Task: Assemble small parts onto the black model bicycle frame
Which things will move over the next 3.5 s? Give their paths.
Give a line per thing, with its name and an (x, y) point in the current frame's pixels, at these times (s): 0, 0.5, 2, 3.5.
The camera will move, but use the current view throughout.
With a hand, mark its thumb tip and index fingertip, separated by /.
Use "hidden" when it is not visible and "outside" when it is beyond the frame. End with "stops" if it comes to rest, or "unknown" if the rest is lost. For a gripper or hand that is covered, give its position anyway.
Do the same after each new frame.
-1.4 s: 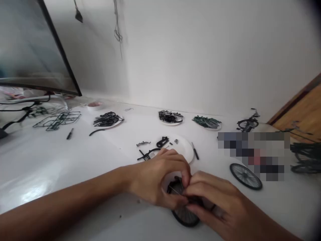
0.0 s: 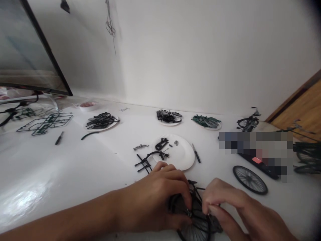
black model bicycle frame with rear wheel: (197, 216) (194, 216) (195, 214) (191, 211)
left hand: (193, 232)/(192, 212) (187, 223)/(185, 213) (159, 171)/(173, 172) (184, 239)/(175, 205)

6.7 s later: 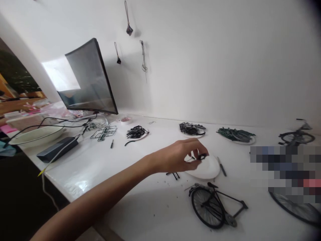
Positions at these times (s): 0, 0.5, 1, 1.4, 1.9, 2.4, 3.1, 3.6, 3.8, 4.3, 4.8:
black chain guard: (202, 157) (226, 205) (228, 213) (225, 219) (224, 216) (221, 217) stops
left hand: (199, 164)/(208, 157) (212, 195)/(215, 201) (211, 209)/(214, 199) (189, 200)/(207, 209) (190, 203)/(211, 214) (174, 151)/(182, 151) (195, 165)/(197, 167) (190, 164)/(197, 168) (191, 164)/(197, 168) (232, 182)/(232, 180) (240, 193)/(236, 188)

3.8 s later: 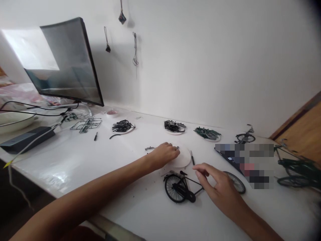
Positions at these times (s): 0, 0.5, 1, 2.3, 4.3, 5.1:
small black screwdriver: (193, 159) (193, 159) (193, 159) (193, 159) (193, 159) (200, 168)
left hand: (169, 156)/(174, 159) (194, 167)/(195, 165) (198, 174)/(196, 170) (194, 173)/(195, 168) (172, 192)/(175, 196) (171, 191)/(171, 195)
right hand: (197, 172)/(194, 172) (195, 169)/(196, 170) (197, 171)/(196, 170) (196, 172)/(204, 177) unknown

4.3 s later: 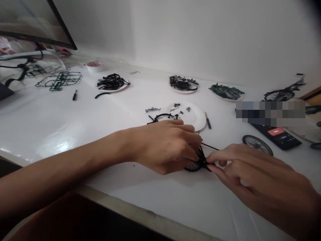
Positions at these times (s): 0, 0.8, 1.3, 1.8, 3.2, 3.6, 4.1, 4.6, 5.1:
small black screwdriver: (208, 121) (219, 132) (232, 135) (246, 145) (227, 162) (231, 161) (228, 159) (226, 155) (222, 156)

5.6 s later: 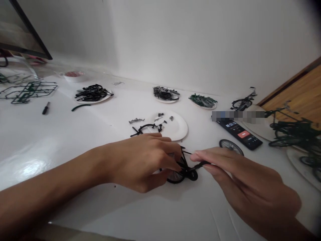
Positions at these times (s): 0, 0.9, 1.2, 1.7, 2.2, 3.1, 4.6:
small black screwdriver: (201, 165) (204, 162) (202, 164) (200, 167) (199, 168) (204, 172) (206, 170)
right hand: (206, 164)/(196, 157) (204, 162)/(198, 149) (205, 162)/(198, 154) (204, 168)/(194, 152) (205, 167)/(193, 152) (190, 177)/(184, 163) (188, 175)/(181, 164)

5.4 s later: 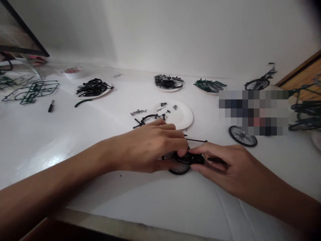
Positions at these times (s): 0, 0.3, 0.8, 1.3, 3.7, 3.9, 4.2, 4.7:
small black screwdriver: (216, 160) (214, 161) (215, 160) (215, 159) hidden (218, 167) (216, 165) (241, 141)
left hand: (179, 164)/(180, 158) (177, 160)/(179, 160) (179, 161)/(176, 161) (177, 159)/(183, 161) (184, 162)/(183, 158) (180, 164)/(184, 159) (182, 162)/(182, 161) (180, 169)/(176, 166)
right hand: (193, 166)/(188, 156) (193, 168)/(189, 157) (196, 168)/(195, 161) (195, 165)/(195, 160) unknown

